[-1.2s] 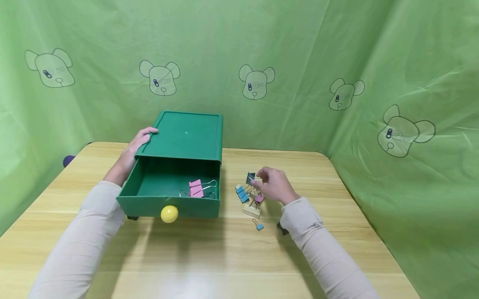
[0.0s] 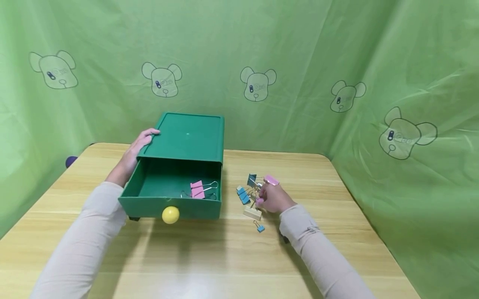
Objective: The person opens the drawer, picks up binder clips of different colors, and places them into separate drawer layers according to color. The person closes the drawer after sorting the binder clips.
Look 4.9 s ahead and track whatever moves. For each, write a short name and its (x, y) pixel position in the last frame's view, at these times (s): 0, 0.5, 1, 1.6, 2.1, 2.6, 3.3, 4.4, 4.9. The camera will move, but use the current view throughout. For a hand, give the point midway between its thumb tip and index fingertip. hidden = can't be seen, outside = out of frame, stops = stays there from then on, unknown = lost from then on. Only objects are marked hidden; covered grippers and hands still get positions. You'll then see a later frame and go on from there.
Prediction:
small pink binder clip: (260, 201) (260, 201) (261, 198) (262, 196) (264, 195) (264, 191) (259, 185) (254, 178) (250, 176)
right hand: (269, 200) (270, 200) (270, 197) (270, 194) (273, 193) (273, 188) (269, 182) (265, 176) (260, 175)

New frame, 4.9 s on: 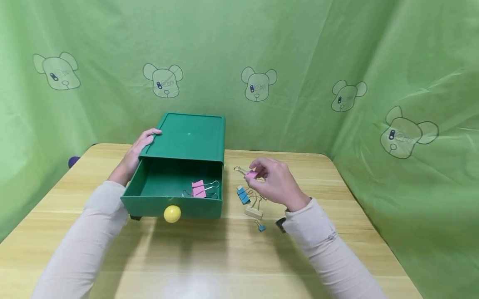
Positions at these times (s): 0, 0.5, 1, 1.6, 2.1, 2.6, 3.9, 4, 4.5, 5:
small pink binder clip: (251, 175) (247, 173) (243, 171) (243, 170) (238, 171) (233, 169) (222, 167) (221, 167) (216, 167) (215, 168)
right hand: (261, 174) (256, 173) (253, 171) (253, 169) (248, 171) (244, 170) (232, 168) (231, 168) (226, 169) (226, 170)

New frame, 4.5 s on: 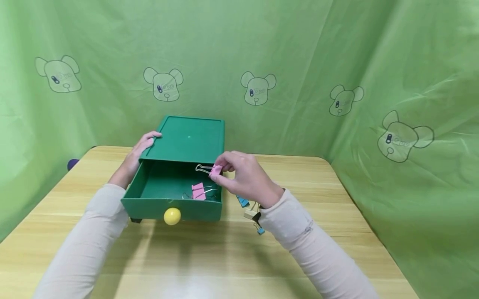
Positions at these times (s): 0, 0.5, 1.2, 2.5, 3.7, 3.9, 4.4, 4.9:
small pink binder clip: (216, 170) (215, 171) (211, 188) stops
right hand: (226, 172) (225, 173) (233, 167) (274, 168) (281, 193) stops

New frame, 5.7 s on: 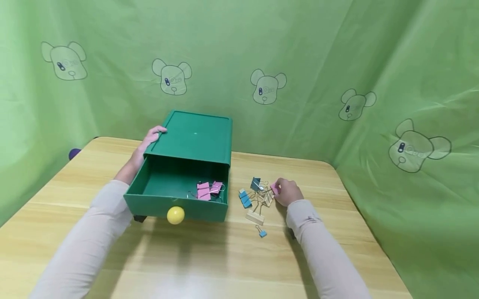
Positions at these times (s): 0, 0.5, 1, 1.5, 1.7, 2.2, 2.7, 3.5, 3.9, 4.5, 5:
large pink binder clip: (275, 189) (278, 189) (280, 185) (280, 181) (279, 181) (276, 178) (272, 177) (265, 172) (261, 170) (256, 170) (250, 170)
right hand: (287, 190) (288, 187) (290, 184) (288, 179) (285, 176) (283, 175) (279, 174) (272, 170) (268, 168) (262, 168) (257, 169)

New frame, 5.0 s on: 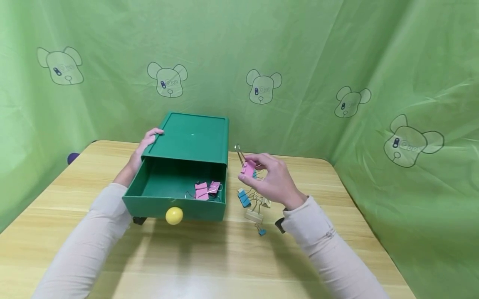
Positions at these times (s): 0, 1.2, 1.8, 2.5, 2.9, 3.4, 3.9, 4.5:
large pink binder clip: (248, 169) (224, 170) (216, 171) (208, 172) (202, 176) (186, 171) stops
left hand: (173, 133) (172, 133) (172, 133) (172, 133) (172, 133) (172, 133) (165, 130) (138, 156)
right hand: (254, 168) (229, 171) (220, 171) (213, 174) (211, 173) (218, 166) (233, 158) (240, 168)

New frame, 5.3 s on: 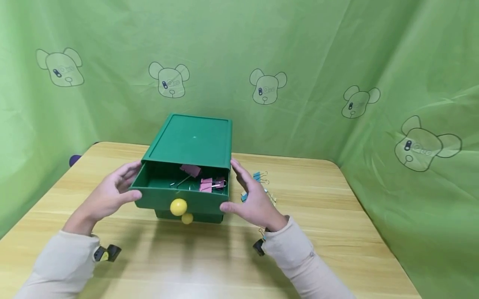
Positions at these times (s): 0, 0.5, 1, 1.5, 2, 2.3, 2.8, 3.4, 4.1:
green top drawer with yellow knob: (181, 189) (185, 180) (186, 175) stops
green middle drawer with yellow knob: hidden (187, 196) (187, 196) (187, 196) (187, 196) (187, 196) (187, 196) (187, 196) (185, 206)
left hand: (158, 175) (163, 167) (164, 166) (163, 166) (164, 165) (163, 155) (179, 156) (180, 161) (180, 161)
right hand: (236, 179) (237, 172) (237, 169) (237, 169) (238, 168) (241, 173) (203, 207) (196, 206) (194, 221)

